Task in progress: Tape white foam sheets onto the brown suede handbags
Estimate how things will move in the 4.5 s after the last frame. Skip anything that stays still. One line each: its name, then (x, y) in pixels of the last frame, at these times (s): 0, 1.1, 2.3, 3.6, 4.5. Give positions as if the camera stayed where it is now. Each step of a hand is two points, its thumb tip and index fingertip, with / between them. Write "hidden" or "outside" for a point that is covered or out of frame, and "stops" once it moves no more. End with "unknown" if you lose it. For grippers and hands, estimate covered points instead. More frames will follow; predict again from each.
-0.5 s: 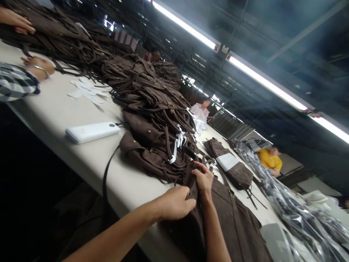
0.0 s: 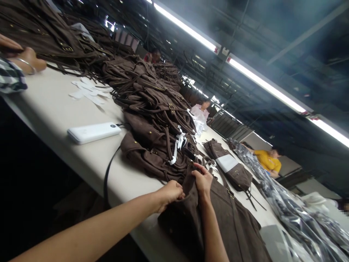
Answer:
left hand: (188, 194)/(186, 195) (195, 205)/(198, 212) (185, 195)/(185, 190) (187, 180)/(199, 187) (173, 234)/(180, 224)
right hand: (194, 172)/(194, 164) (197, 172)/(197, 165) (200, 172)/(201, 166) (185, 171)/(185, 166) (182, 163)/(183, 160)

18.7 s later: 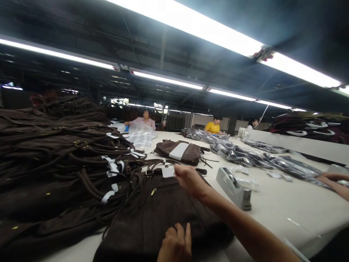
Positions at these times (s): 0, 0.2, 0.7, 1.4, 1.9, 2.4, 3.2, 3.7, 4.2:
white foam sheet: (168, 172) (175, 195) (179, 192) (178, 194) (178, 197) (178, 195) (176, 194) (200, 211) (176, 207)
right hand: (178, 175)/(176, 178) (180, 213)/(179, 218) (182, 215)/(181, 217) (182, 217)/(177, 218) unknown

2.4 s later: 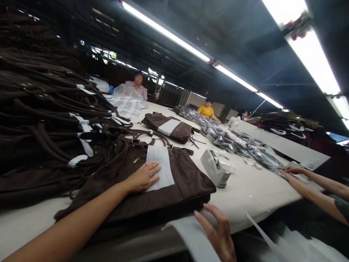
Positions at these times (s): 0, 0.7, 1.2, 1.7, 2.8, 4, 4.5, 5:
brown suede handbag: (139, 182) (139, 185) (135, 184) (135, 184) (141, 183) (161, 165) (168, 171) (157, 173)
white foam sheet: (160, 169) (159, 169) (181, 187) (157, 180) (157, 187) (157, 173) (161, 173) (159, 180)
left hand: (159, 178)/(161, 168) (159, 177)/(161, 168) (158, 178)/(161, 170) (159, 187)/(164, 176) (149, 168)/(148, 164) (163, 178)/(160, 168) (162, 182)/(165, 170) (168, 182)/(165, 171)
right hand: (200, 233)/(196, 210) (134, 248)/(124, 236) (179, 213)/(177, 215) (159, 178)/(165, 187) (164, 170)/(167, 173) (204, 198)/(204, 196) (212, 206)/(212, 212) (204, 193)/(204, 205)

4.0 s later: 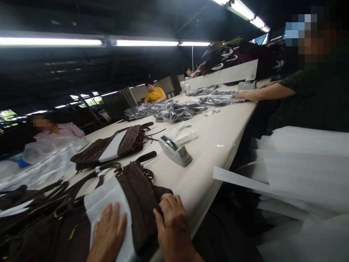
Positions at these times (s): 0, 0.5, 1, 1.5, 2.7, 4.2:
brown suede handbag: (90, 222) (102, 220) (89, 238) (81, 250) (98, 235) (99, 246)
white foam sheet: (112, 218) (113, 217) (115, 227) (118, 228) (115, 224) (119, 223)
left hand: (120, 218)/(117, 206) (121, 225)/(121, 205) (126, 220)/(123, 205) (126, 223)/(123, 206) (124, 219)/(121, 203) (114, 210)/(111, 197)
right hand: (161, 207)/(157, 207) (165, 215)/(168, 221) (158, 202)/(165, 213) (172, 218)/(166, 212) (137, 164)/(140, 165) (106, 192)/(110, 193)

